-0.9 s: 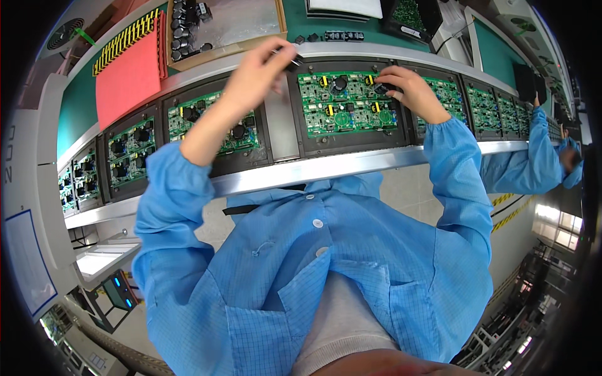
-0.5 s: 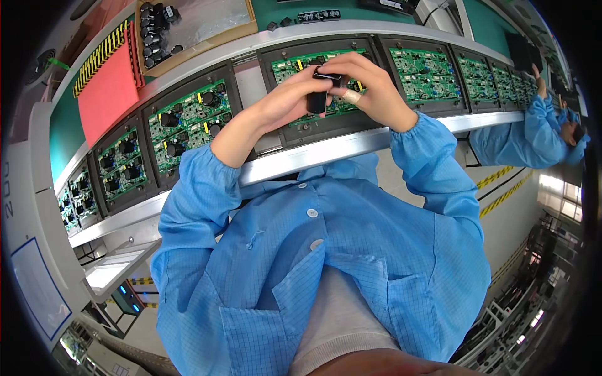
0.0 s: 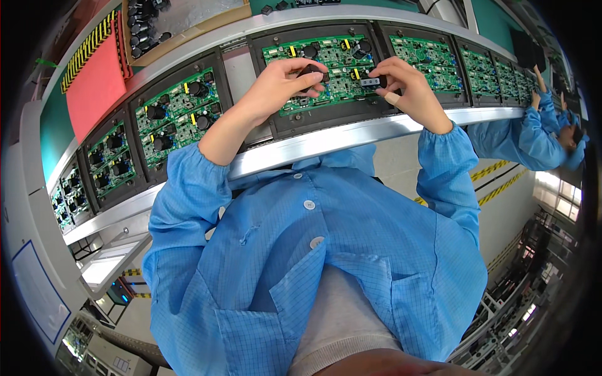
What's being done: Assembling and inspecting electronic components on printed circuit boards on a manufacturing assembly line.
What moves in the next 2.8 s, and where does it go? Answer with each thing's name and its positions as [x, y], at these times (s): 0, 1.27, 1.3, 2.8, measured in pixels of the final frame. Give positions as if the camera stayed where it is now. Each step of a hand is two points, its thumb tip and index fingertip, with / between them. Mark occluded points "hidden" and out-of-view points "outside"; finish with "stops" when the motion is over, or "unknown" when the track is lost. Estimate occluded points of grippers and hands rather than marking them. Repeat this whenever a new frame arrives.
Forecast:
black cylindrical capacitor: [309, 74] [319, 88] stops
left hand: [321, 74]/[325, 70] [311, 95]/[323, 84] stops
right hand: [380, 91]/[373, 76] [413, 45]/[409, 36] [417, 36]/[412, 28] outside

